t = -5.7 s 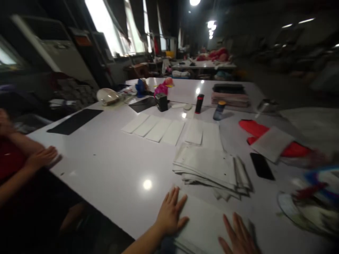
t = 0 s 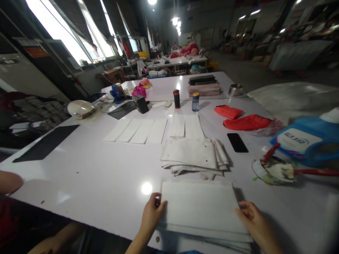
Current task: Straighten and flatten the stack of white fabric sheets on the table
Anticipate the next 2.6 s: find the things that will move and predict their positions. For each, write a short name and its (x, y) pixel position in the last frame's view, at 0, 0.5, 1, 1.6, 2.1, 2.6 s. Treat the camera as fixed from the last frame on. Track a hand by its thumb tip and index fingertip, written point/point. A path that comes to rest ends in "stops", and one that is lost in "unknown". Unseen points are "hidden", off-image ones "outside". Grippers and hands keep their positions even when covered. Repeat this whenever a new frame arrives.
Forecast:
left hand: (164, 200)/(161, 197) (164, 200)/(160, 195) (189, 208)/(191, 191) (192, 213)/(190, 192) (184, 210)/(180, 187) (162, 163)/(161, 159)
right hand: (237, 210)/(239, 206) (237, 209)/(240, 206) (236, 208)/(239, 205) (196, 207)/(194, 191) (213, 207)/(213, 190) (217, 160)/(218, 166)

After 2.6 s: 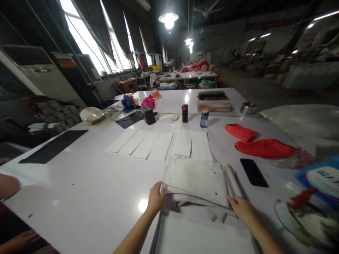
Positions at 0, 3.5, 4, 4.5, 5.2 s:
white rectangular padding sheet: (201, 145) (225, 228) outside stops
off-white fabric panel with snaps: (195, 181) outside hidden hidden hidden
left hand: (163, 189)/(162, 183) (148, 214)/(155, 201) (151, 253)/(151, 240) (154, 253)/(151, 246) (156, 253)/(152, 247)

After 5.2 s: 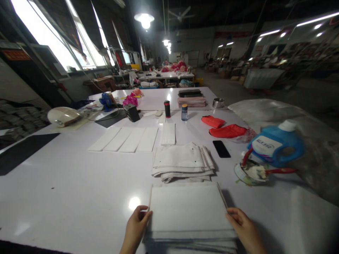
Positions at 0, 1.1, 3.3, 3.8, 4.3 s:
off-white fabric panel with snaps: (179, 157) (179, 157) (182, 176) hidden hidden
left hand: (152, 210)/(148, 210) (180, 217)/(178, 194) (143, 189)/(140, 192) unknown

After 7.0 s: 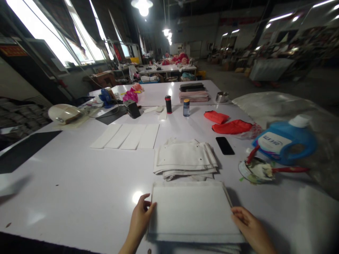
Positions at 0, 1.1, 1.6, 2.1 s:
left hand: (155, 202)/(150, 196) (183, 218)/(182, 194) (184, 218)/(182, 194) (176, 212)/(173, 190)
right hand: (233, 216)/(232, 212) (231, 217)/(230, 213) (214, 207)/(214, 197) (205, 204)/(206, 187)

